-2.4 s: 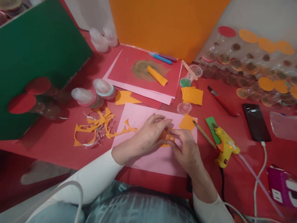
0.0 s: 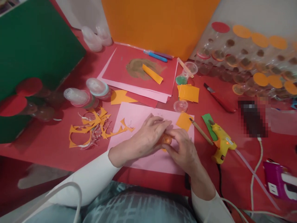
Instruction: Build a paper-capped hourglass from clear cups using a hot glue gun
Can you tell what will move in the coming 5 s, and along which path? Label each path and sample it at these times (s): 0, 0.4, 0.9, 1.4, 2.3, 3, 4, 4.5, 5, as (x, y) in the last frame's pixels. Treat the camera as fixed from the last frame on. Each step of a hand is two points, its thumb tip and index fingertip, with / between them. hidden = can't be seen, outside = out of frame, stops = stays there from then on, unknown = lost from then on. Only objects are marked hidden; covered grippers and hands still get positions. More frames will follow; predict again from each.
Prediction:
left hand: (166, 144)/(172, 124) (160, 142)/(169, 119) (150, 132)/(161, 116) (148, 124)/(159, 116) (152, 125)/(159, 118) (155, 123)/(161, 117) (164, 143)/(171, 124) (165, 143)/(172, 124) (163, 142)/(173, 123)

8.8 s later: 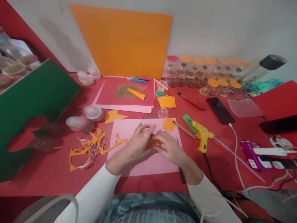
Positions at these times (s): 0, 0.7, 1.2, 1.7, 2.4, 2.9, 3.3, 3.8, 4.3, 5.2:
left hand: (154, 147)/(157, 125) (157, 147)/(157, 124) (154, 147)/(158, 125) (157, 148)/(158, 125) (155, 152)/(159, 126) (148, 141)/(149, 119) (117, 120)/(144, 111) (109, 127)/(144, 112) (109, 123)/(144, 113) (139, 130)/(139, 115)
right hand: (154, 145)/(150, 142) (154, 144)/(150, 143) (155, 146)/(150, 142) (155, 146)/(150, 143) (156, 147)/(151, 140) (185, 124)/(166, 122) (197, 121)/(167, 114) (207, 134)/(171, 114) (205, 129)/(169, 117) (206, 128)/(171, 119)

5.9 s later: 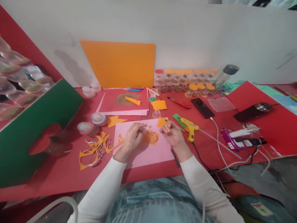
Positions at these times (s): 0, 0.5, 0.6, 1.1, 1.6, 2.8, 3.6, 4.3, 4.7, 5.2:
left hand: (138, 132)/(146, 127) (146, 133)/(150, 128) (146, 132)/(150, 127) (153, 144)/(151, 131) (153, 143)/(150, 133) (152, 140)/(152, 131) (150, 139)/(152, 130) (137, 135)/(142, 131) (137, 134)/(143, 134) (139, 134)/(144, 134)
right hand: (165, 130)/(169, 128) (162, 130)/(167, 130) (162, 129)/(165, 128) (157, 137)/(155, 134) (150, 140)/(149, 137) (150, 141)/(149, 138) (150, 141)/(149, 137) (151, 142)/(150, 139) stops

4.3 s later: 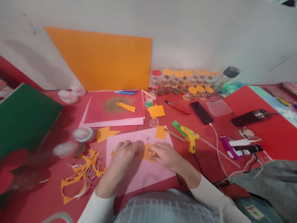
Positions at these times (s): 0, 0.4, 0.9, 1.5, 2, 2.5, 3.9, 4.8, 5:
left hand: (134, 149)/(139, 144) (135, 150)/(141, 148) (136, 149)/(142, 148) (139, 148)/(143, 146) (139, 147)/(143, 145) (152, 157)/(153, 142) (154, 157)/(154, 141) (148, 153)/(154, 141) (145, 150)/(151, 139)

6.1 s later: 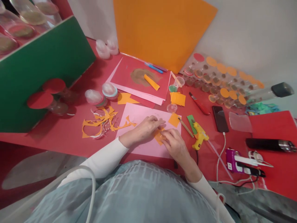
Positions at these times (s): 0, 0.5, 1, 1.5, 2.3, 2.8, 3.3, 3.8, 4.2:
left hand: (158, 127)/(165, 124) (157, 124)/(160, 123) (155, 124)/(160, 121) (155, 124)/(160, 121) (158, 128)/(162, 127) (147, 126)/(149, 127) (160, 127)/(163, 127) (133, 124)/(138, 125) (146, 122)/(148, 122)

